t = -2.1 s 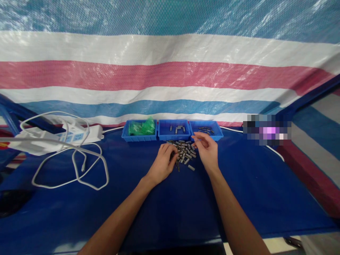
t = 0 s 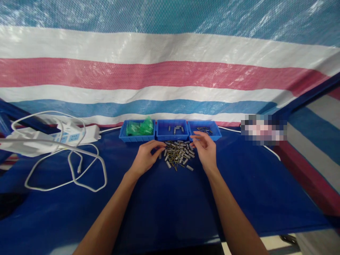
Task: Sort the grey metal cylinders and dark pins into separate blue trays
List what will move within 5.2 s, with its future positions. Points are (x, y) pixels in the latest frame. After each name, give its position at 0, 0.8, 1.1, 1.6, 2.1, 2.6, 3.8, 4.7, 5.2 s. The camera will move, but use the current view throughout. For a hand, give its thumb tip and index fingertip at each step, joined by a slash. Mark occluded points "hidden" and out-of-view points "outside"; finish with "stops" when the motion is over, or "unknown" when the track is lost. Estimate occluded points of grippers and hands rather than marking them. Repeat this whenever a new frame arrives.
dark metal pin: (165, 146) (173, 148) (174, 148) hidden hidden hidden hidden hidden hidden
grey metal cylinder: hidden hidden hidden hidden hidden hidden (159, 149) (167, 149) (169, 151)
left hand: (165, 148)/(167, 146) (171, 150)/(168, 146) (172, 150)/(170, 146) (162, 150)/(165, 149) (165, 145)/(167, 142) (169, 146)/(165, 138) (159, 152)/(163, 149) (168, 146)/(166, 147) (170, 148)/(168, 149)
right hand: (193, 138)/(194, 133) (176, 150)/(175, 145) (177, 150)/(177, 147) (196, 137)/(197, 131) (191, 138)/(190, 137) (180, 146)/(178, 141) (182, 142)/(180, 139) (173, 154)/(171, 148) (171, 152)/(170, 150)

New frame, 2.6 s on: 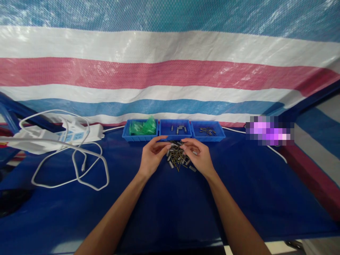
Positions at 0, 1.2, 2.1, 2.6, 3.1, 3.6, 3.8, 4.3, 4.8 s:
grey metal cylinder: hidden (161, 149) (170, 149) (172, 151) hidden hidden hidden hidden hidden
dark metal pin: hidden hidden hidden hidden hidden hidden hidden (164, 146) (174, 150)
left hand: (173, 146)/(168, 138) (161, 152)/(165, 149) (171, 146)/(168, 147) (173, 148)/(171, 149) (171, 154)/(171, 151) (170, 154)/(172, 153) (170, 153)/(170, 154) (166, 146)/(164, 147) (172, 151)/(168, 148)
right hand: (183, 146)/(181, 142) (185, 143)/(183, 140) (176, 154)/(174, 148) (174, 152)/(172, 150) (181, 146)/(180, 134) (182, 147)/(180, 138) (182, 147)/(180, 138) (182, 146)/(179, 141) (176, 152)/(175, 146)

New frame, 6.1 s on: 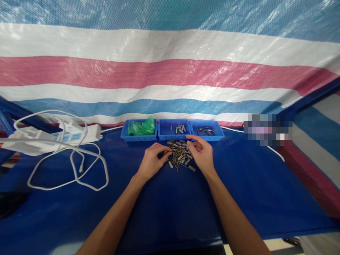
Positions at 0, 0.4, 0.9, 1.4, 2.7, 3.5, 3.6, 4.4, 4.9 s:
grey metal cylinder: hidden (166, 144) (173, 148) (174, 149) hidden hidden hidden hidden hidden
left hand: (171, 152)/(173, 152) (166, 145)/(167, 143) (172, 150)/(167, 145) (172, 153)/(172, 148) (170, 150)/(175, 147) (172, 151)/(176, 148) (171, 150)/(175, 147) (170, 148)/(174, 146) (171, 148)/(171, 146)
right hand: (187, 142)/(186, 138) (185, 144)/(183, 141) (178, 150)/(177, 142) (177, 150)/(177, 149) (191, 139)/(191, 136) (186, 142)/(185, 139) (186, 142)/(185, 140) (181, 147)/(179, 145) (182, 147)/(179, 145)

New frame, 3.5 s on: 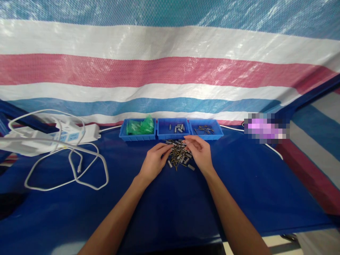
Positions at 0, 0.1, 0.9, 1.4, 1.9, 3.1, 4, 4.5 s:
dark metal pin: hidden hidden hidden (170, 145) (176, 142) hidden hidden hidden
left hand: (171, 150)/(175, 147) (170, 149)/(174, 146) (168, 147)/(173, 145) (170, 147)/(170, 145) (176, 143)/(174, 141) (168, 152)/(173, 153) (179, 144)/(179, 144) (181, 144)/(179, 145)
right hand: (185, 141)/(184, 139) (185, 141)/(184, 139) (180, 146)/(178, 144) (181, 146)/(178, 144) (178, 143)/(177, 140) (197, 136)/(197, 134) (183, 146)/(182, 141) (184, 144)/(184, 141)

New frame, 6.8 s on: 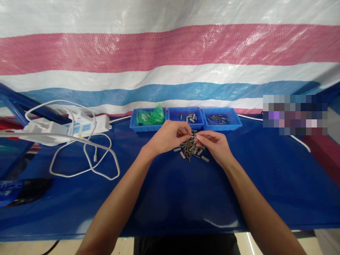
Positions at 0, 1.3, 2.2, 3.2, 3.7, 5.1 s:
dark metal pin: hidden hidden (188, 139) (193, 140) (215, 122) hidden
left hand: (190, 137)/(191, 138) (183, 141)/(183, 143) (186, 142)/(186, 142) (189, 142)/(192, 136) (183, 145)/(186, 141) (188, 134)/(193, 130)
right hand: (197, 137)/(196, 135) (205, 131)/(204, 128) (200, 135)/(198, 132) (195, 140)/(194, 139) (215, 126)/(216, 122) (203, 133)/(202, 129)

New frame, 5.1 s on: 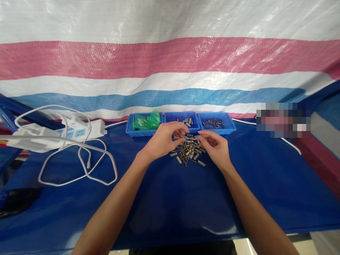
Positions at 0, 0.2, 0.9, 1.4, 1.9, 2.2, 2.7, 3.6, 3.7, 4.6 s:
dark metal pin: (186, 137) (189, 136) (190, 141) (192, 142) hidden hidden hidden hidden hidden hidden
left hand: (184, 139)/(189, 135) (185, 137)/(190, 133) (187, 140)/(192, 134) (188, 141)/(193, 135) (182, 148)/(185, 146) (180, 146)/(186, 143) (182, 136)/(188, 136) (193, 134)/(185, 141) (194, 134)/(185, 143) (181, 146)/(184, 147)
right hand: (199, 138)/(198, 134) (196, 140)/(196, 134) (194, 144)/(194, 139) (194, 144)/(194, 141) (211, 131)/(213, 125) (208, 132)/(208, 128) (204, 133)/(203, 131) (195, 144)/(195, 137) (195, 144)/(195, 139) (209, 131)/(212, 127)

